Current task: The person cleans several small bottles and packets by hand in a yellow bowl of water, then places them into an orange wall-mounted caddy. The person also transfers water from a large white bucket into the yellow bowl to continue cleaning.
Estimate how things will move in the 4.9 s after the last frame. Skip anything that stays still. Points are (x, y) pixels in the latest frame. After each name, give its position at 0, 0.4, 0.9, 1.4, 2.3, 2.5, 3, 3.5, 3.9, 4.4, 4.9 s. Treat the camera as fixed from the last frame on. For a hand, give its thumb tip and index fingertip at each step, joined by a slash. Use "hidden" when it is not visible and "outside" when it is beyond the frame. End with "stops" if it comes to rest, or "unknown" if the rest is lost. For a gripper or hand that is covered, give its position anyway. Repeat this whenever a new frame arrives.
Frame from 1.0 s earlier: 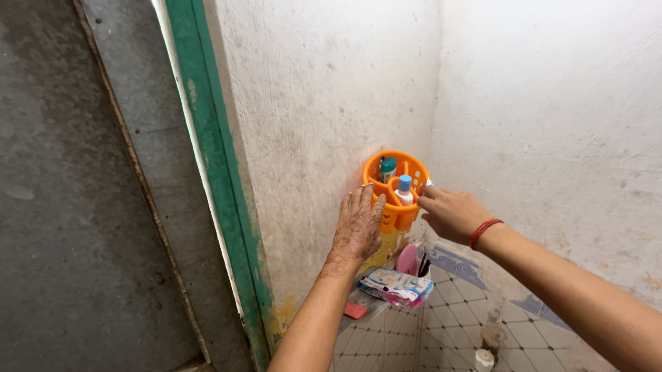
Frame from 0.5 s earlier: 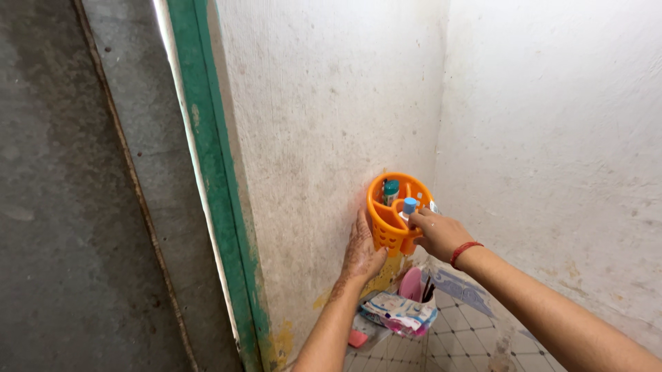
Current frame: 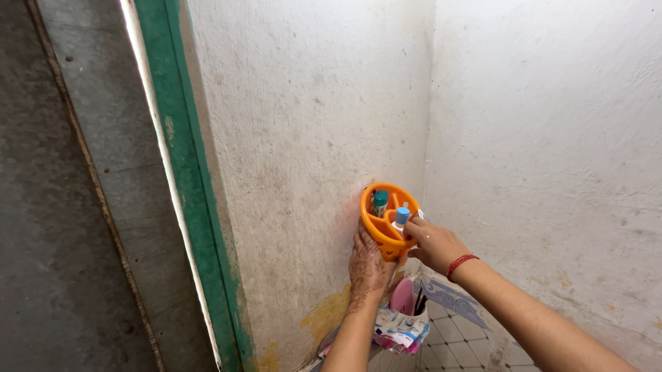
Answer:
orange plastic caddy: (391, 221) (385, 221) (388, 230) (368, 235) (368, 235) (368, 235) hidden hidden hidden hidden hidden
left hand: (409, 251)/(361, 213) (401, 254)/(358, 215) (365, 269)/(350, 226) (446, 268)/(460, 228) outside outside outside outside outside outside outside
right hand: (412, 254)/(409, 238) (405, 247)/(403, 236) (435, 264)/(429, 253) (494, 259)/(479, 256) outside outside outside outside outside outside outside

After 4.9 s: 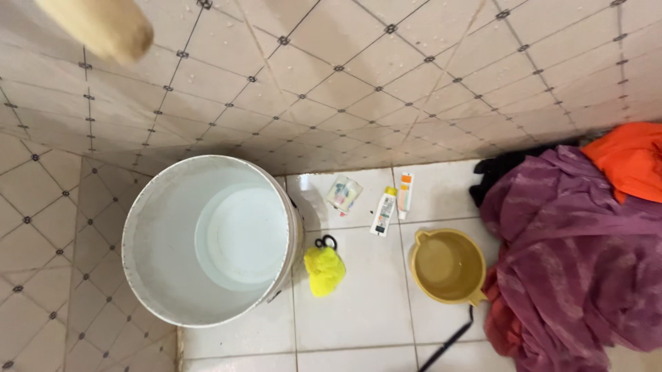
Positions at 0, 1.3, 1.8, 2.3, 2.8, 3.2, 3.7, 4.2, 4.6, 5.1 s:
white tube with orange stripes: (404, 193) (404, 193) (400, 184) (408, 192) (396, 229) (386, 231) (391, 234) (393, 227) (382, 219) (373, 198)
left hand: (421, 337)/(415, 316) (376, 196)/(378, 184) (370, 204)/(371, 193) (403, 180)/(409, 164) (395, 201)/(388, 182) (387, 207)/(379, 196) (394, 201)/(392, 190) (392, 194)/(388, 182) (380, 180)/(372, 169) (373, 176)/(374, 171)
right hand: (461, 301)/(455, 286) (400, 196)/(401, 189) (397, 197)/(400, 194) (419, 183)/(416, 189) (425, 224)/(426, 228) (424, 221)/(418, 229) (388, 217)/(386, 211) (388, 205)/(391, 215) (394, 224)/(386, 213) (417, 218)/(424, 202)

